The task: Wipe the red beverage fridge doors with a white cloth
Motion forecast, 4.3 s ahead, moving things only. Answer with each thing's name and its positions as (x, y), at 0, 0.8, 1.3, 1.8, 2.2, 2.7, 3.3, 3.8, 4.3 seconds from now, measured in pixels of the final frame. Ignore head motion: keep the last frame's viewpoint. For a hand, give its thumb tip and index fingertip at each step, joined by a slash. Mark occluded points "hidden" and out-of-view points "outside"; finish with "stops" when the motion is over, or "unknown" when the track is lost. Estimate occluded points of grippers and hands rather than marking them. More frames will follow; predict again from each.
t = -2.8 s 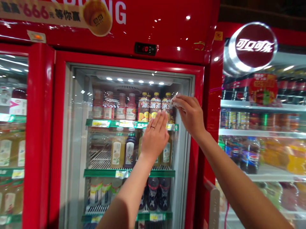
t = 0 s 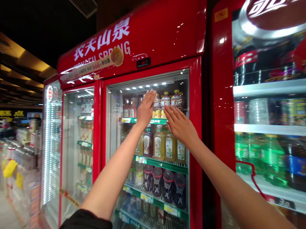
crumpled white cloth: (154, 94) (154, 100) (148, 99) (139, 96) (139, 104) (139, 105) (137, 104) (130, 100) (131, 102)
left hand: (150, 106)/(157, 93) (148, 109)/(157, 98) (146, 107)/(153, 97) (138, 107)/(145, 96) (132, 112)/(141, 103) (134, 113)/(142, 107) (133, 111)/(140, 105) (128, 108)/(134, 103) (127, 110)/(134, 102)
right hand: (167, 122)/(161, 108) (167, 122)/(163, 107) (167, 123)/(160, 109) (163, 122)/(157, 107) (143, 121)/(141, 106) (145, 121)/(141, 108) (146, 121)/(141, 108) (144, 125)/(137, 112) (144, 125)/(135, 113)

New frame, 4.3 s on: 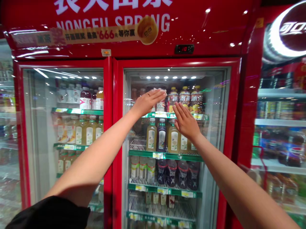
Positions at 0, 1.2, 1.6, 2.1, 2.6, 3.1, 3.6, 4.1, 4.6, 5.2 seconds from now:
crumpled white cloth: (162, 93) (161, 95) (156, 95) (155, 97) (153, 98) (150, 96) (144, 93) (141, 94) (142, 93) (130, 90)
left hand: (152, 102)/(168, 94) (148, 104)/(166, 97) (146, 105)/(162, 96) (146, 107)/(160, 99) (145, 107)/(159, 99) (143, 104)/(156, 98) (138, 102)/(150, 92) (135, 104)/(146, 95) (134, 104)/(146, 95) (126, 100)/(135, 88)
right hand: (175, 119)/(174, 106) (170, 112)/(167, 97) (166, 113)/(159, 100) (165, 114)/(157, 101) (165, 114)/(157, 101) (166, 114)/(157, 100) (149, 116)/(144, 101) (145, 116)/(142, 101) stops

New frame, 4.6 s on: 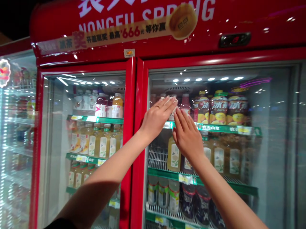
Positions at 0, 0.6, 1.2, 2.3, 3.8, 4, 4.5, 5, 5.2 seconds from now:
crumpled white cloth: (172, 99) (157, 95) (156, 114) (159, 105) (158, 116) (161, 121) (166, 119) (174, 116) (170, 111)
left hand: (161, 113)/(177, 101) (151, 107)/(162, 93) (152, 121)/(163, 103) (153, 120)/(165, 103) (153, 130)/(153, 113) (153, 130)/(154, 114) (152, 130)/(156, 114) (157, 131)/(161, 115) (160, 132)/(163, 116)
right hand: (174, 127)/(176, 111) (174, 128)/(176, 111) (175, 127)/(177, 111) (175, 127)/(177, 111) (166, 122)/(159, 117) (166, 128)/(161, 119) (171, 123)/(163, 115) (179, 122)/(169, 115) (178, 116)/(168, 108)

